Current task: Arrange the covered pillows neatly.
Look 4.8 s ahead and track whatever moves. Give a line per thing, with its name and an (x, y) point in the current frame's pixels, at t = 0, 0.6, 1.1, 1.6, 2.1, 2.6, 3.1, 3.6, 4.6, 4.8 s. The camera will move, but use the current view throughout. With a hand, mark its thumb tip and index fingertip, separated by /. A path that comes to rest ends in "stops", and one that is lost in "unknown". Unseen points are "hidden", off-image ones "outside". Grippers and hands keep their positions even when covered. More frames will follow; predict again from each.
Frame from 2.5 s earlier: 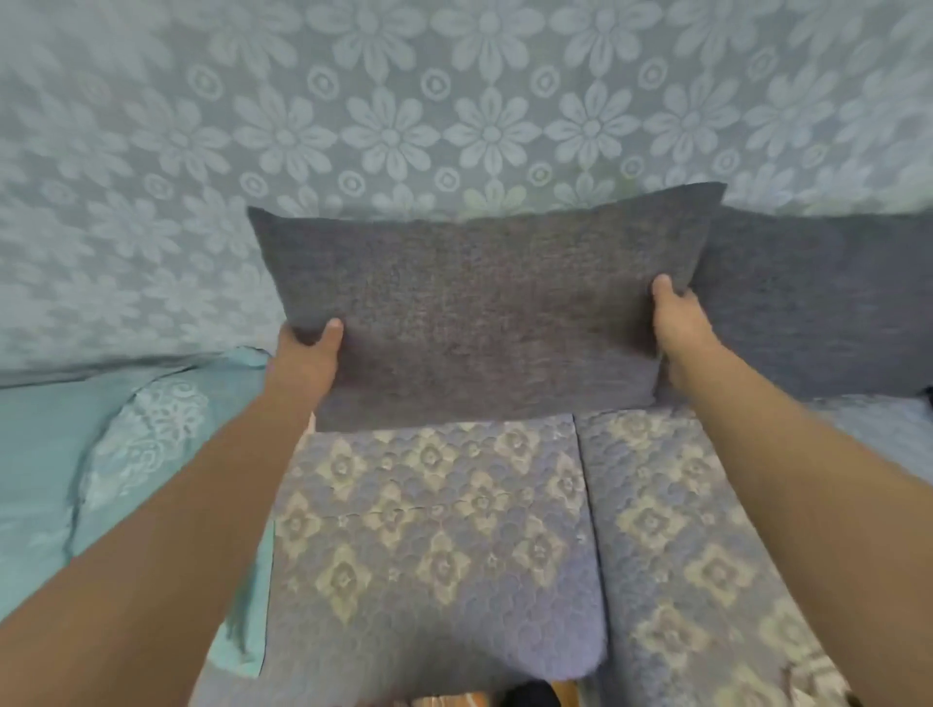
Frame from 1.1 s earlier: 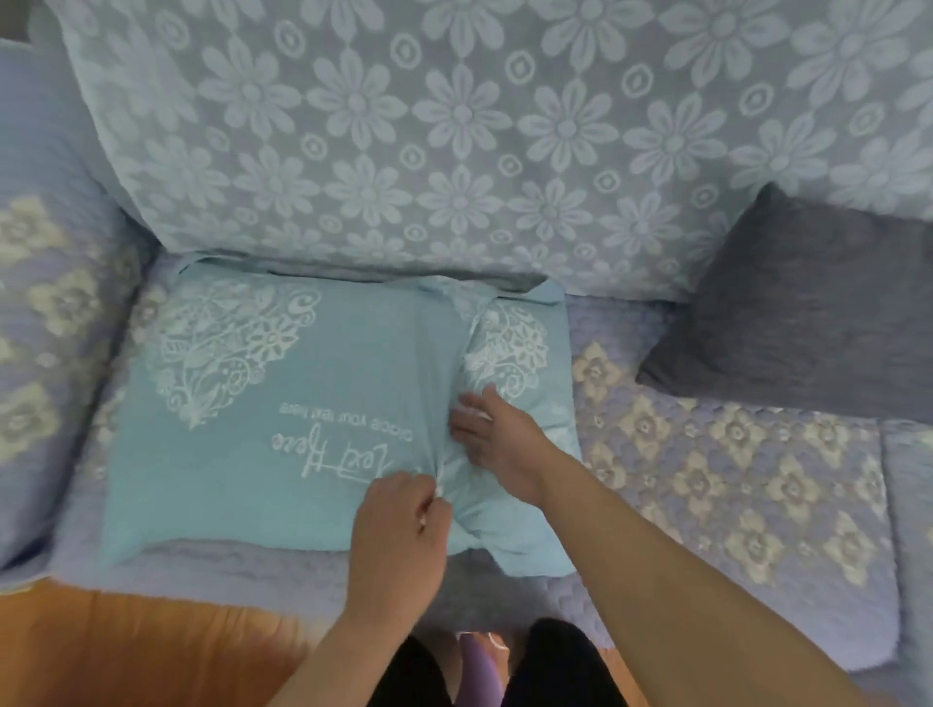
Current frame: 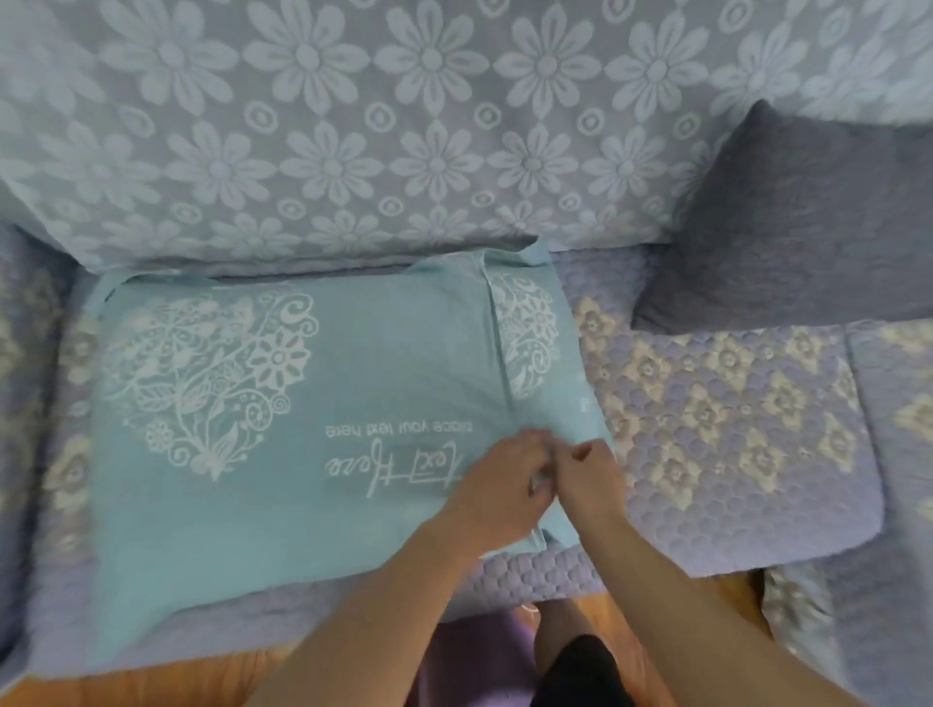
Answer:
teal printed pillow: (328, 423) (339, 413) (372, 458) (393, 459) (393, 459) (393, 459) (393, 459) (361, 460) stops
left hand: (544, 479)/(550, 472) (210, 514)/(212, 491) (212, 181)/(163, 157) (417, 428)/(399, 385) (410, 421)/(389, 383) (311, 471)/(290, 429) (320, 556)/(323, 486) (127, 447)/(160, 462) (321, 497)/(278, 451) (421, 515)/(407, 454)
right hand: (555, 439)/(564, 457) (577, 447)/(585, 453) (563, 200)/(593, 160) (557, 362)/(570, 341) (555, 346)/(569, 321) (435, 456)/(433, 412) (328, 443)/(329, 399) (351, 437)/(356, 391) (606, 558)/(593, 554) (548, 504)/(547, 486)

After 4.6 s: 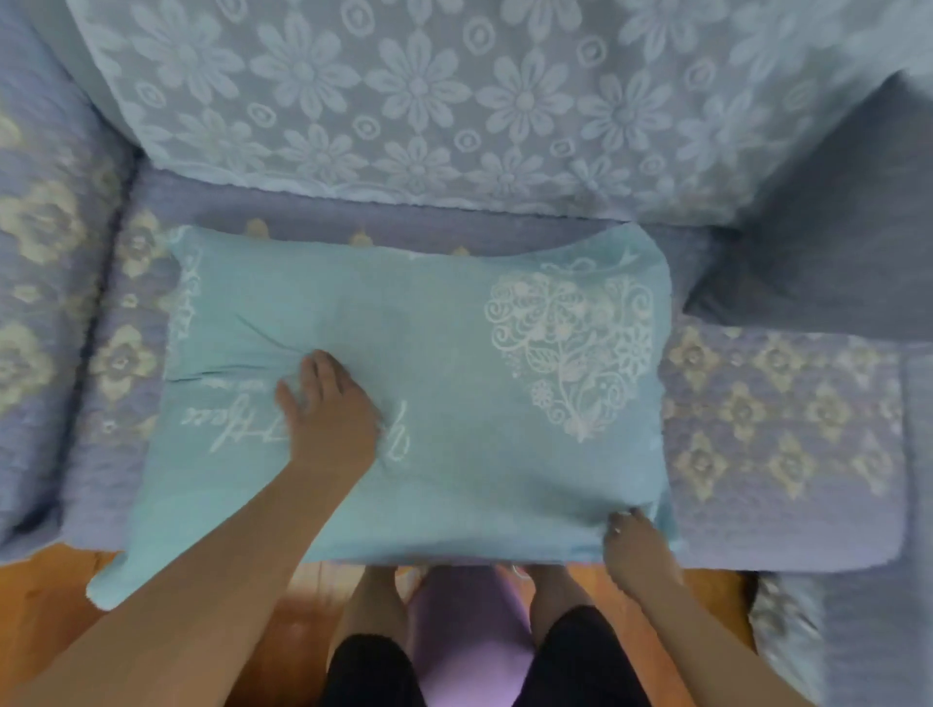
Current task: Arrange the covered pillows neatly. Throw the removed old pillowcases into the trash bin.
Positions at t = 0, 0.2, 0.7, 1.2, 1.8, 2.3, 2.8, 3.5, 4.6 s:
teal printed pillow: (408, 401) (408, 396) (411, 395) (436, 409) (430, 412) (455, 299) (464, 225) stops
left hand: (359, 422)/(324, 370) (455, 456)/(449, 395) (458, 422)/(457, 376) (333, 429)/(299, 395) (265, 293)/(220, 283) (151, 123)/(50, 79) (554, 277)/(507, 193) outside outside
right hand: (628, 532)/(612, 527) (590, 464)/(590, 447) (649, 420)/(650, 391) (548, 385)/(575, 349) (609, 330)/(656, 323) (825, 222)/(809, 232) (790, 237)/(797, 196) outside outside

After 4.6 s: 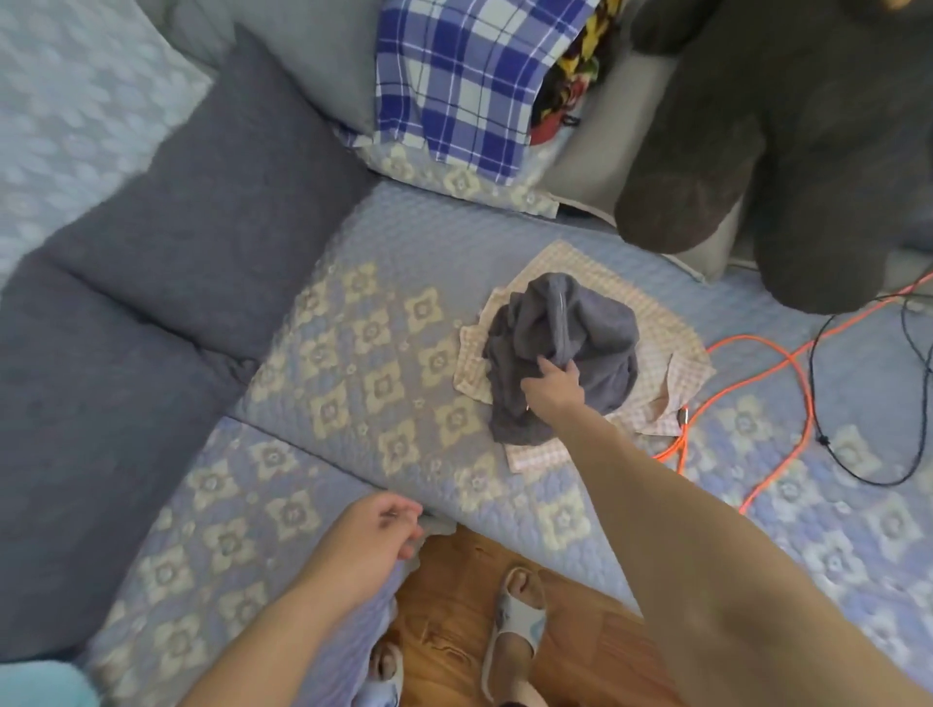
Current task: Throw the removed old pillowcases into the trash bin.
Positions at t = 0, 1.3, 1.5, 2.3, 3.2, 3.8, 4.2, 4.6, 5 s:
dark gray pillowcase: (566, 335) (338, 367) (354, 294) (368, 353) hidden hidden hidden hidden hidden
dark gray pillowcase: (518, 408) (561, 340) (572, 304) (485, 413) hidden hidden hidden hidden hidden
pink checkered pillowcase: (649, 357) (649, 357) (649, 357) (649, 357) outside outside outside hidden hidden
left hand: (407, 511)/(423, 513) (352, 445)/(381, 424) (412, 397)/(432, 363) (343, 488)/(353, 466) unknown
right hand: (529, 383)/(539, 364) (561, 392)/(549, 398) (520, 370)/(496, 352) (633, 445)/(616, 416) outside unknown

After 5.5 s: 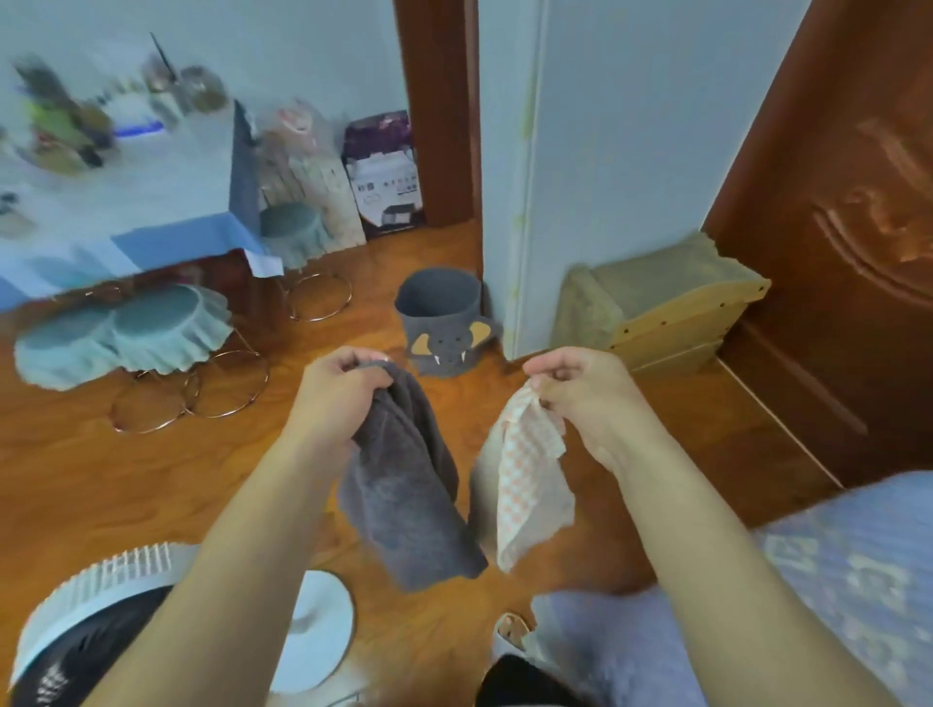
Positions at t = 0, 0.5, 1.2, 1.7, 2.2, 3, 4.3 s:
dark gray pillowcase: (401, 481) (315, 277) (288, 153) (297, 150) (285, 123) (278, 99) (391, 180)
dark gray pillowcase: (408, 496) (321, 284) (290, 157) (297, 153) (286, 126) (348, 149) hidden
pink checkered pillowcase: (522, 474) (348, 196) (332, 96) (362, 164) hidden hidden hidden
left hand: (385, 376)/(393, 365) (308, 215)/(312, 207) (284, 125)/(290, 116) (300, 130)/(304, 124) (307, 105)/(310, 97) (290, 80)/(298, 65) (330, 129)/(335, 128)
right hand: (533, 381)/(525, 370) (433, 189)/(425, 176) (391, 109)/(389, 99) (408, 183)/(412, 184) (290, 106)/(306, 89) (377, 107)/(383, 117) (406, 165)/(407, 161)

